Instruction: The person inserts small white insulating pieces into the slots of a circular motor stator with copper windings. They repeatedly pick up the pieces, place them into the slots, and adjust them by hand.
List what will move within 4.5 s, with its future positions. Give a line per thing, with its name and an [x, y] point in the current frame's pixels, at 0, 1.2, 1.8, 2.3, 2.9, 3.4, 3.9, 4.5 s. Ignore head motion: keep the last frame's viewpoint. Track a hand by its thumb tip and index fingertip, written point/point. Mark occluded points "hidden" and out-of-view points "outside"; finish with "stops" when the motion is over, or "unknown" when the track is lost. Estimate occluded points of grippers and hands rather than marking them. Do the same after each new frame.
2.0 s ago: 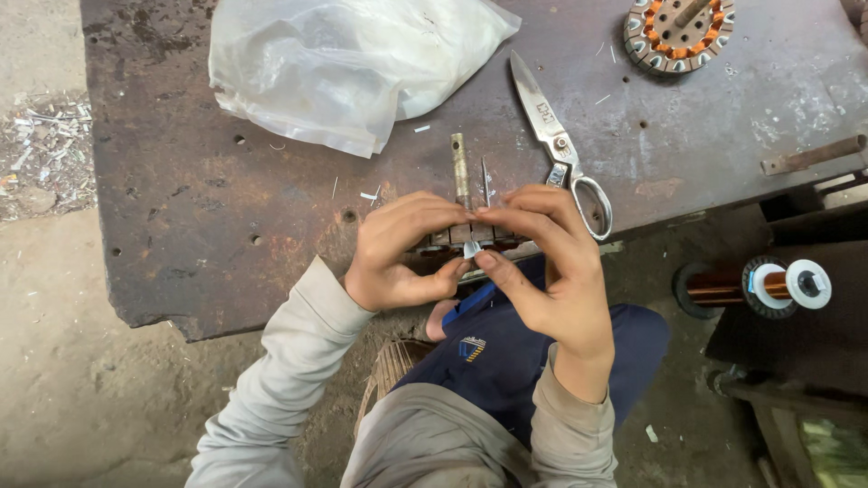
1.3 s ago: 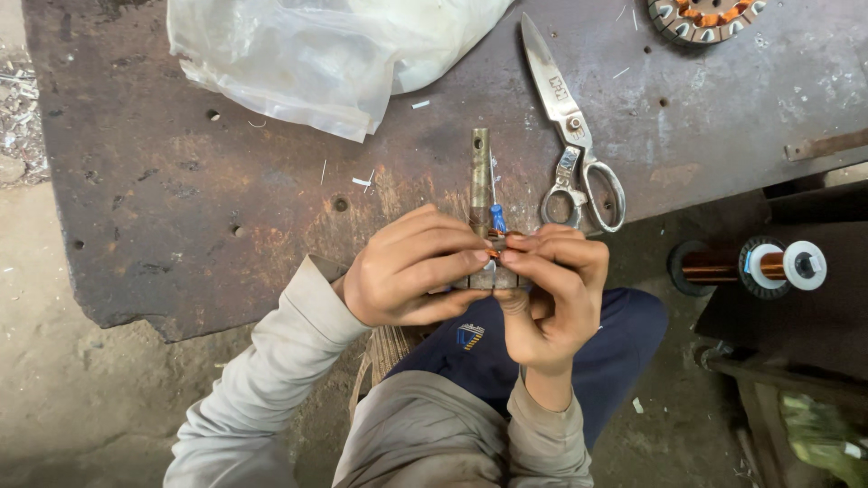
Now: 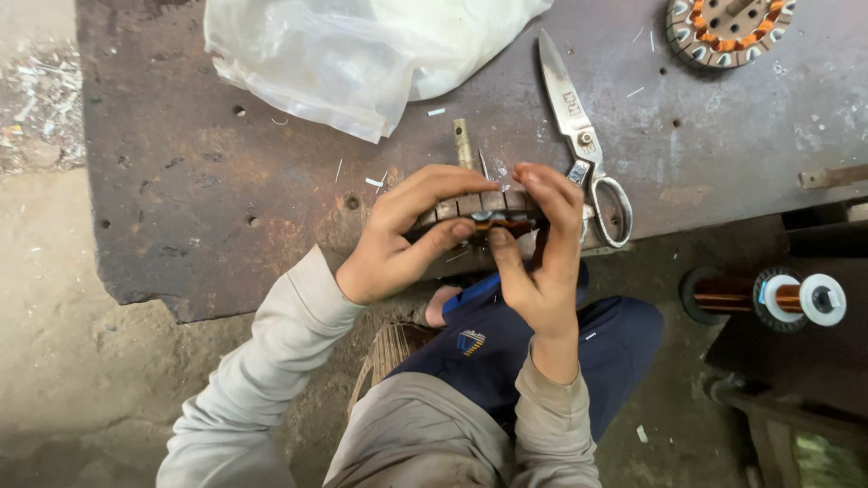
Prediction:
circular stator with copper windings: [477, 217] [475, 175] [483, 175] stops
blue-handled screwdriver: hidden [602, 290] [451, 263] [451, 251] stops
translucent plastic bag: [359, 57] [359, 57] [359, 57] [418, 1] outside [439, 24] [390, 66] outside
left hand: [468, 233]/[483, 189] [468, 181]/[460, 112] [369, 127]/[389, 115] [308, 56]/[311, 25] outside [392, 14]/outside [286, 115]/[291, 113] outside
right hand: [497, 230]/[530, 187] [619, 331]/[640, 327] [450, 277]/[478, 290] [520, 257]/[542, 269] [599, 206]/[619, 196] [600, 218]/[622, 198] [592, 221]/[613, 194] [589, 213]/[605, 197]

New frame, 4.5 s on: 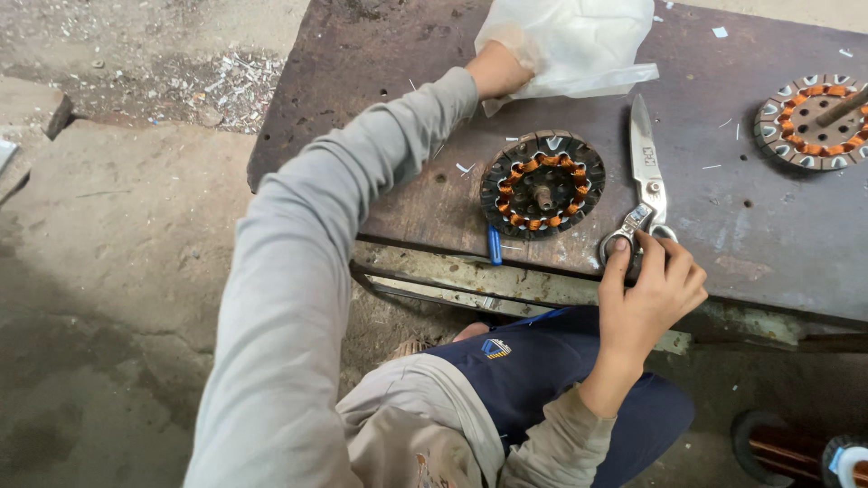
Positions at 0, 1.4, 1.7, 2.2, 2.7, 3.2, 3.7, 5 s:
large metal scissors: [652, 188] [662, 251] [539, 287] [401, 254] [400, 261] [401, 265] [521, 248] [619, 165]
translucent plastic bag: [570, 41] [522, 65] stops
small white insulating piece: hidden [350, 187] [357, 216] [366, 214] [375, 223] [377, 237] [385, 244] [505, 245]
left hand: [538, 64]/[525, 63] [351, 198]/[341, 190] [353, 221]/[342, 198] [368, 219]/[367, 203] [377, 230]/[376, 214] [375, 244]/[377, 227] [377, 249]/[379, 234] [494, 250]/[495, 250]
right hand: [621, 244]/[638, 237] [610, 267]/[613, 274] [476, 295]/[481, 289] [375, 307]/[397, 290] [378, 303]/[400, 303] [377, 301]/[405, 300] [480, 277]/[508, 295] [513, 251]/[518, 241]

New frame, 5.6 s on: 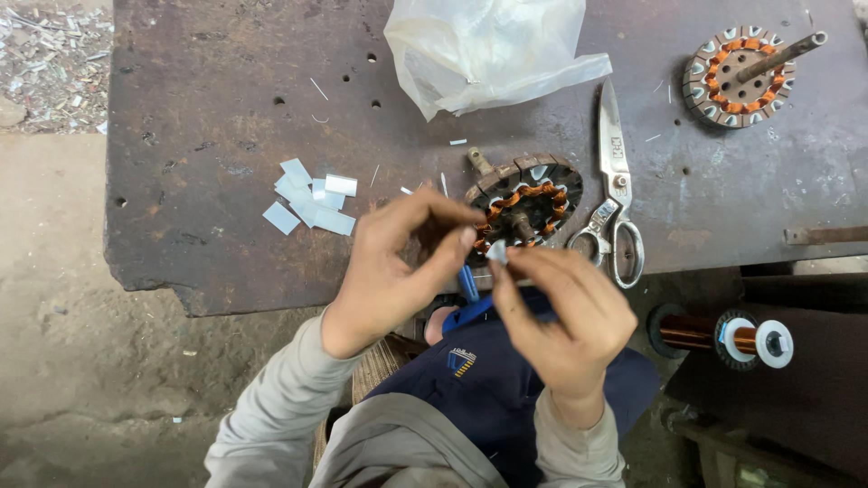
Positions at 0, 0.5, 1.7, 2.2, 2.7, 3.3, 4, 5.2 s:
circular stator with copper windings: [519, 210] [506, 205] [505, 212] [519, 215] [532, 277] [541, 273] [539, 276] [556, 277]
small white insulating piece: [496, 251] [495, 195] [502, 197] [501, 189] [546, 281] [542, 292] [537, 304] [562, 300]
left hand: [468, 247]/[468, 228] [474, 211]/[483, 170] [497, 215]/[478, 176] [491, 202]/[480, 174] [517, 310]/[534, 266] [512, 307]/[547, 280] [502, 317]/[542, 296] [511, 304]/[545, 294]
right hand: [499, 263]/[516, 252] [502, 193]/[512, 175] [510, 205]/[511, 164] [512, 190]/[519, 158] [536, 298]/[576, 276] [547, 315]/[576, 300] [551, 304]/[568, 306] [559, 309]/[580, 305]

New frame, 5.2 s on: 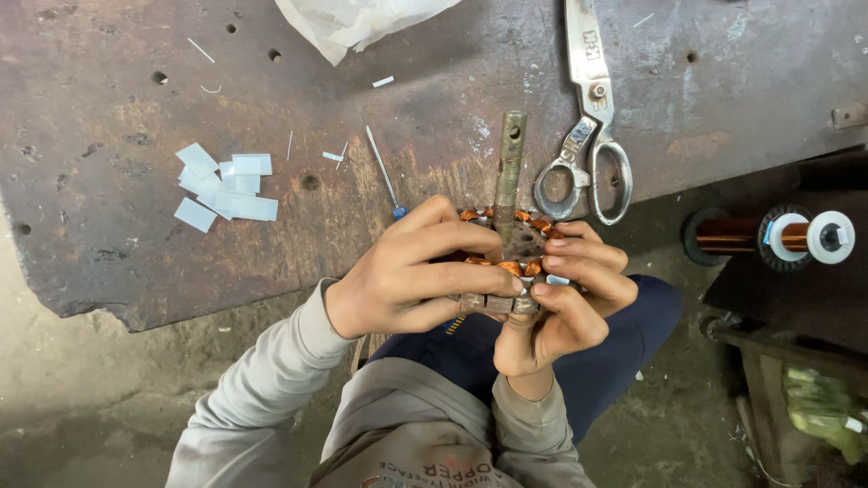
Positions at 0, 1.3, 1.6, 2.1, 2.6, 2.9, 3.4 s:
circular stator with copper windings: [505, 264] [451, 223] stops
large metal scissors: [597, 92] [597, 92] [620, 133] [642, 187] [386, 261] [308, 269] [319, 275]
small white insulating piece: hidden hidden [244, 218] [240, 242] [272, 307] [223, 293] [261, 283]
left hand: [474, 290]/[503, 280] [264, 227]/[228, 204] [263, 222]/[219, 201] [268, 246]/[231, 229] [265, 310]/[260, 297] [241, 300]/[232, 278] [266, 292]/[252, 272]
right hand: [516, 300]/[545, 288] [592, 197]/[620, 177] [578, 230]/[618, 215] [587, 243]/[585, 247] [384, 326]/[372, 317] [324, 356]/[341, 318] [321, 344]/[350, 321]

